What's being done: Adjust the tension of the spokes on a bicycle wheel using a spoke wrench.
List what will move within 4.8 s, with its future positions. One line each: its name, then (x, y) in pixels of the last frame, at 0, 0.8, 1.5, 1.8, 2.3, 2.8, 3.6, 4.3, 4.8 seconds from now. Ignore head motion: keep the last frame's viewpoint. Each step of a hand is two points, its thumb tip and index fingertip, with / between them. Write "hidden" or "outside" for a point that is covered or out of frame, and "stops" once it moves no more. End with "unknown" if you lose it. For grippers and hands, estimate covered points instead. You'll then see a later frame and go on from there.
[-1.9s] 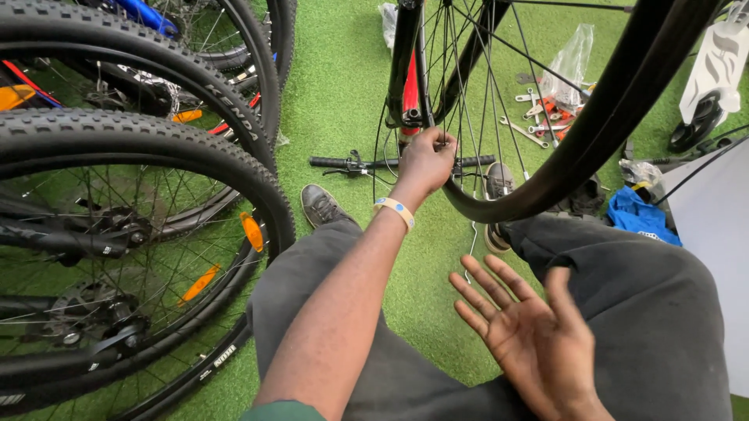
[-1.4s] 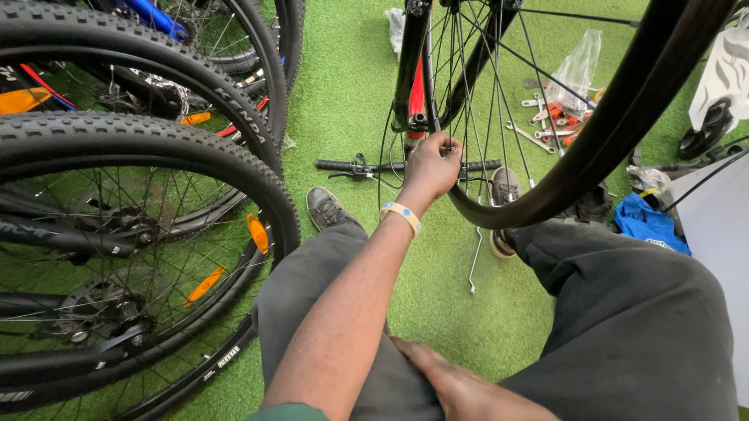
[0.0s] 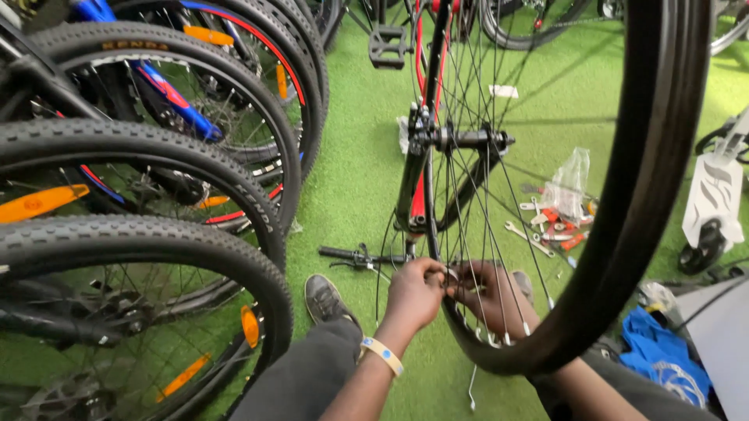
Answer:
left hand: (438, 276)/(447, 272) (432, 297)/(439, 286) (446, 289)/(451, 276) (435, 293)/(447, 280) (438, 293)/(446, 278) (434, 294)/(444, 281) (435, 297)/(446, 282) (443, 291)/(445, 274) (450, 286)/(448, 276)
right hand: (442, 291)/(447, 281) (444, 283)/(440, 271) (453, 288)/(453, 278) (464, 282)/(466, 273) (450, 297)/(461, 281) (449, 297)/(457, 283) (450, 297)/(457, 286) (453, 299)/(451, 283) (457, 287)/(451, 280)

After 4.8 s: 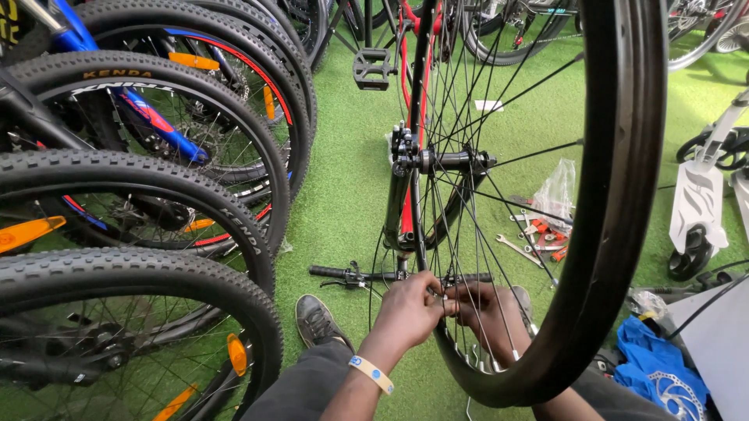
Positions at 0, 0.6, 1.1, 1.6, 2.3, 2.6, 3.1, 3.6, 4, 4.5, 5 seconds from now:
right hand: (451, 305)/(444, 298) (453, 309)/(443, 301) (445, 308)/(446, 297) (446, 321)/(440, 311) (445, 326)/(441, 305) (441, 311)/(441, 309) (450, 310)/(442, 302) (448, 306)/(448, 302) (448, 324)/(440, 306) (444, 309)/(450, 309) (441, 314)/(442, 310)

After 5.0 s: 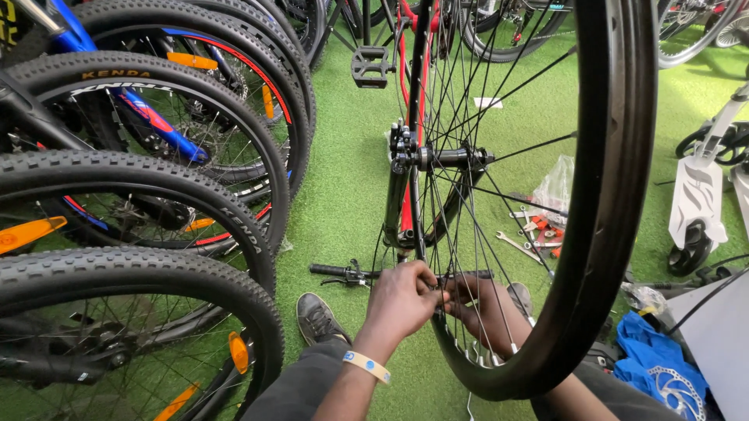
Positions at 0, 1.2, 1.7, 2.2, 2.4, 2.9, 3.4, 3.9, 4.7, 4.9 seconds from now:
left hand: (441, 297)/(435, 290) (452, 294)/(436, 286) (440, 295)/(435, 292) (425, 273)/(427, 283) (422, 274)/(425, 279) (434, 287)/(440, 280) (435, 290)/(439, 287) (437, 293)/(441, 290) (438, 312)/(436, 310) (445, 309)/(436, 306)
right hand: (440, 306)/(441, 302) (446, 306)/(439, 304) (445, 308)/(445, 289) (442, 304)/(445, 291) (444, 304)/(445, 291) (450, 297)/(452, 287) (442, 307)/(445, 288) (441, 310)/(446, 294) (444, 312)/(444, 301) (451, 322)/(445, 301)

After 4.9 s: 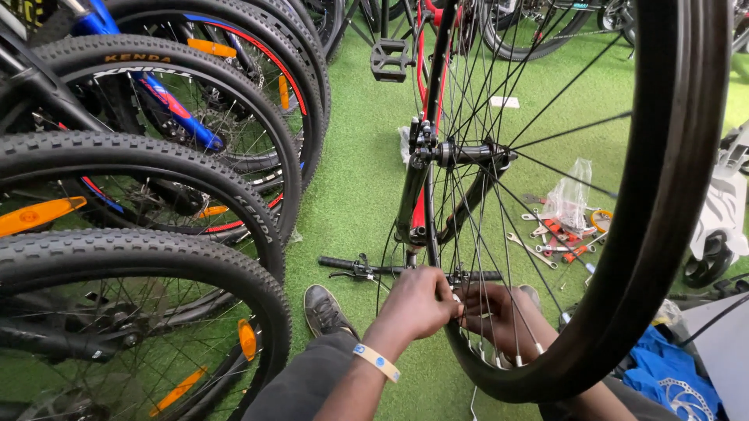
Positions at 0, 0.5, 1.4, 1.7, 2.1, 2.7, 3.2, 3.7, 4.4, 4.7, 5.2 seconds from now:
left hand: (457, 310)/(449, 307) (454, 292)/(446, 289) (455, 295)/(449, 291) (463, 304)/(452, 288) (450, 300)/(451, 294) (446, 303)/(452, 292) (448, 312)/(452, 293) (443, 313)/(451, 293) (440, 308)/(449, 290) (442, 297)/(447, 299) (456, 299)/(443, 292)
right hand: (461, 323)/(456, 301) (461, 302)/(460, 302) (451, 320)/(451, 299) (451, 320)/(452, 294) (456, 315)/(456, 296) (453, 311)/(455, 289) (461, 305)/(453, 288) (457, 307)/(460, 288) (450, 306)/(460, 297) (457, 298)/(453, 289) (454, 306)/(455, 295)

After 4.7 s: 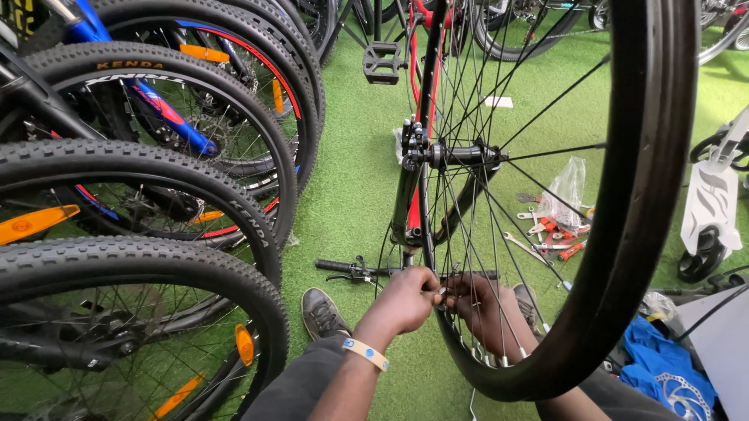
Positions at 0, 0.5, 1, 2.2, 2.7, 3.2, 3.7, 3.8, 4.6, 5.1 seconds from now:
left hand: (437, 296)/(442, 298) (450, 298)/(438, 291) (453, 293)/(436, 289) (447, 288)/(439, 285) (447, 289)/(439, 280) (449, 289)/(438, 287) (450, 288)/(441, 278) (448, 287)/(439, 279) (449, 287)/(441, 291) (450, 287)/(444, 282)
right hand: (452, 296)/(448, 288) (450, 305)/(450, 294) (458, 307)/(448, 299) (456, 297)/(445, 293) (453, 306)/(450, 290) (450, 308)/(446, 288) (453, 298)/(444, 293) (451, 305)/(451, 285) (453, 298)/(459, 291) (447, 313)/(449, 291)

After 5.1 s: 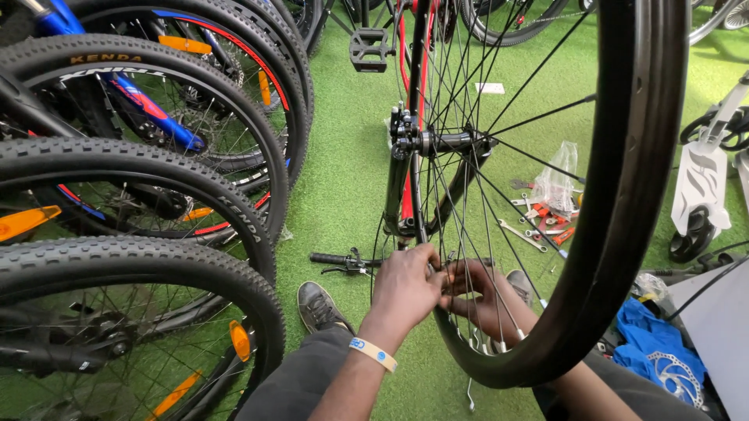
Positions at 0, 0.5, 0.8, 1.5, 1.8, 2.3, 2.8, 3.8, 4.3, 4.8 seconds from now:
small silver spoke wrench: hidden hidden (441, 283) (446, 285) (442, 289) (443, 294) (445, 296) (443, 288) (447, 294) (464, 295)
left hand: (442, 276)/(436, 271) (444, 280)/(435, 275) (432, 278)/(438, 269) (439, 275)/(436, 281) (443, 281)/(437, 277) (441, 254)/(441, 263) (437, 264)/(436, 264) (432, 287)/(439, 273) (428, 281)/(430, 266) (438, 297)/(442, 292)
right hand: (440, 302)/(442, 279) (447, 290)/(442, 277) (448, 283)/(446, 272) (441, 294)/(444, 280) (448, 287)/(442, 282) (448, 292)/(437, 280) (440, 295)/(436, 280) (442, 296)/(447, 289) (453, 296)/(452, 290) (470, 295)/(463, 286)

